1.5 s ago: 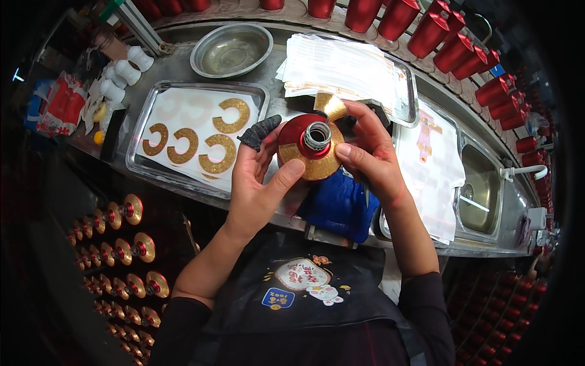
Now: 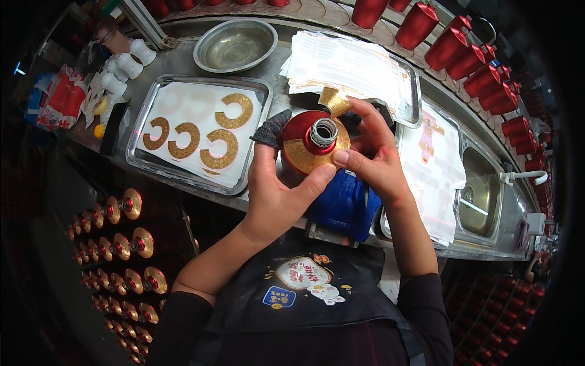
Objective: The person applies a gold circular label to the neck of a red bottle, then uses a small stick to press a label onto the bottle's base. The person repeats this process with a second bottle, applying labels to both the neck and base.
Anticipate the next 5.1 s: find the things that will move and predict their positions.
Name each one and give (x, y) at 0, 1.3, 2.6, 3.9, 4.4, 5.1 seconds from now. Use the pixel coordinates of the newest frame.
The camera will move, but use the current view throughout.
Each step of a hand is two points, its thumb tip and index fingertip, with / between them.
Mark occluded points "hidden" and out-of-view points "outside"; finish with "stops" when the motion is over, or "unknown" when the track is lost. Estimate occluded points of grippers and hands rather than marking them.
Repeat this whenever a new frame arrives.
red bottle: (314, 146) (314, 145) (304, 151) (301, 153) (300, 153) (306, 152)
gold ring label: (313, 161) (315, 165) (312, 168) (314, 162) (313, 167) (325, 159)
dark blue scraper: hidden (362, 194) (353, 201) (349, 203) (348, 204) (371, 158)
left hand: (328, 168)/(292, 120) (306, 154)/(295, 106) (306, 164)/(300, 116) (312, 168)/(299, 119) unknown
right hand: (333, 157)/(339, 103) (331, 154)/(333, 118) (329, 155)/(332, 124) (324, 159)/(325, 131) (322, 159)/(323, 130) (378, 140)/(367, 132)

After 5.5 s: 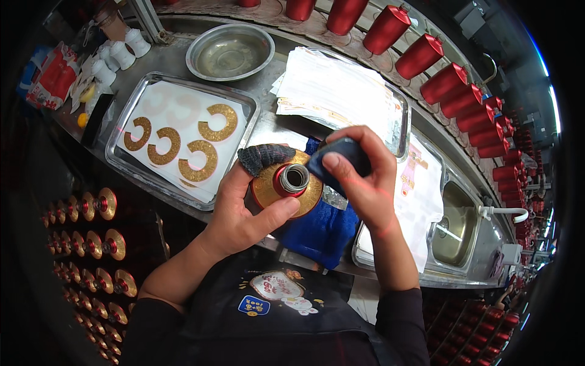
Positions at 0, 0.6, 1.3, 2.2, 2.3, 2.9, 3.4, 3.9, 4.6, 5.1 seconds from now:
red bottle: (286, 186) (289, 186) (294, 184) (295, 182) (290, 184) (290, 179) (285, 185) (285, 183) (291, 185) (294, 172)
gold ring label: (303, 197) (291, 205) (284, 196) (285, 196) (279, 194) (287, 197) (280, 203) (279, 204) (285, 203) (302, 188)
dark blue scraper: (336, 162) (350, 174) (311, 214) (308, 218) (305, 218) (267, 239) (326, 210) (332, 145) (320, 123) (304, 229)
left hand: (289, 209)/(287, 153) (276, 191)/(286, 150) (306, 211)/(281, 157) (306, 212)/(279, 152) (305, 219)/(280, 150) (310, 203)/(274, 153) (300, 217)/(277, 157) (268, 231)/(296, 146) (293, 229)/(284, 152) (312, 212)/(271, 146)
right hand: (326, 158)/(333, 142) (335, 174)/(348, 160) (305, 224)/(305, 223) (302, 226)/(306, 220) (302, 225)/(304, 219) (276, 248)/(266, 239) (316, 216)/(325, 201) (323, 139)/(330, 132) (306, 130)/(313, 124) (306, 232)/(300, 232)

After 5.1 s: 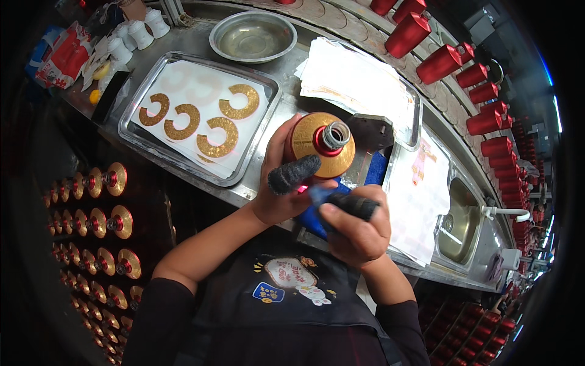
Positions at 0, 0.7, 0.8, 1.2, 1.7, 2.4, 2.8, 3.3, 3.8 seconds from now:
red bottle: (318, 149) (315, 129) (335, 139) (361, 187) (361, 192) stops
gold ring label: (327, 163) (319, 116) (347, 93) (380, 143) (382, 151) stops
dark blue scraper: (331, 200) (345, 214) (385, 206) (371, 218) (398, 203) (400, 200) (400, 202) (409, 169) (473, 216)
translucent white cover sheet: (355, 81) (355, 81) (355, 81) (355, 81) (355, 81) (342, 87) (342, 89) (356, 90) (453, 156)
left hand: (334, 190)/(298, 121) (326, 168)/(298, 109) (352, 171)/(316, 104) (378, 190)/(340, 146) (299, 61)/(292, 59) (298, 41)/(301, 38) (309, 49)/(303, 38) (360, 41)/(359, 33) (321, 37)/(306, 30)
right hand: (331, 206)/(329, 201) (347, 219)/(353, 203) (381, 205)/(385, 192) (355, 220)/(371, 188) (390, 200)/(396, 178) (394, 181)/(399, 162) (396, 184)/(400, 165) (408, 131)/(412, 118) (488, 182)/(488, 171)

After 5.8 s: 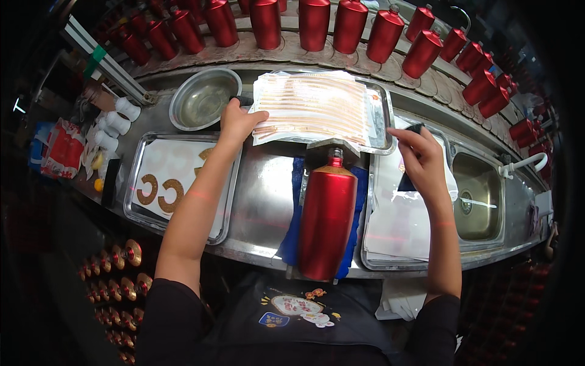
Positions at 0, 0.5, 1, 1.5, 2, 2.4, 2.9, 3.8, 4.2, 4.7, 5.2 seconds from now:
dark blue scraper: (407, 178) (343, 139) (327, 140) (331, 141) (319, 137) (294, 127) (290, 129) (290, 127) (321, 110) (457, 228) hidden
thin gold strip label: (309, 115) (309, 115) (309, 115) (309, 115) (267, 110) (260, 105) (254, 109) (261, 109) (287, 107) (393, 167) (315, 270)
left hand: (264, 114)/(247, 111) (263, 118)/(246, 115) (265, 119)/(248, 113) (256, 120)/(241, 117) (252, 119)/(237, 116) (246, 114)/(239, 111) (251, 118)/(235, 119) (252, 121)/(237, 117) (271, 116)/(254, 109) (357, 167)/(353, 120) (294, 251)/(285, 249)
right hand: (407, 147)/(397, 134) (313, 119)/(288, 117) (291, 125)/(274, 121) (301, 121)/(277, 120) (289, 116)/(272, 114) (263, 109)/(253, 104) (258, 114)/(260, 110) (260, 106)/(257, 104) (300, 84)/(281, 79) (427, 179)/(422, 180) (341, 262)/(349, 263)

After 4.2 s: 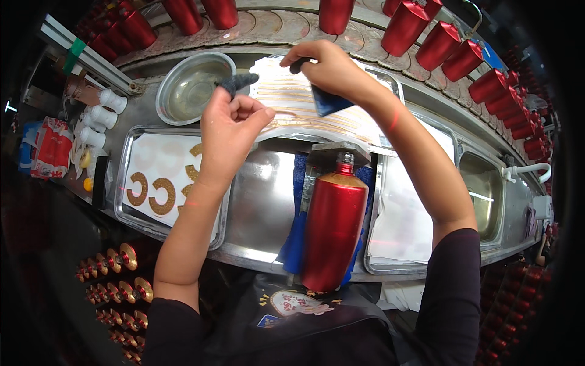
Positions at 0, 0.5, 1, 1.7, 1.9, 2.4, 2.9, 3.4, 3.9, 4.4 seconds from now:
red bottle: (334, 227) (334, 227) (334, 227) (334, 227) (334, 227) (334, 227) (334, 227) (334, 227) (323, 191) (317, 189)
dark blue scraper: (329, 101) (470, 255) hidden hidden hidden hidden (365, 291) (367, 295) (365, 296) (362, 296)
thin gold strip label: (306, 119) (418, 198) (321, 296) (322, 294) (324, 295) (325, 300) (329, 276) (328, 300) (334, 299) (331, 282)
left hand: (273, 108)/(253, 99) (380, 186)/(380, 130) (297, 257)/(288, 255) (310, 261)/(289, 205) (310, 256)/(289, 200) (299, 248)/(285, 198) unknown
right hand: (306, 70)/(284, 64) (450, 202)/(442, 198) (346, 268)/(353, 267) (355, 257)/(358, 261) (356, 260)/(358, 264) (355, 260)/(358, 264) (354, 261)/(357, 264) (354, 261)/(357, 265) (354, 260)/(357, 265) (349, 259)/(354, 262)

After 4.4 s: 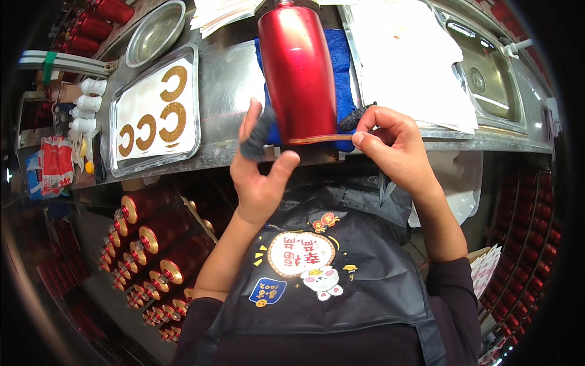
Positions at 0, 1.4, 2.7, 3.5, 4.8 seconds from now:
left hand: (298, 152)/(269, 108) (304, 143)/(280, 105) (304, 147)/(281, 103) (295, 162)/(293, 142) (297, 154)/(307, 133)
right hand: (354, 138)/(362, 142) (341, 142)/(346, 142) (346, 141)/(353, 141) (353, 136)/(360, 139) (348, 135)/(354, 139)

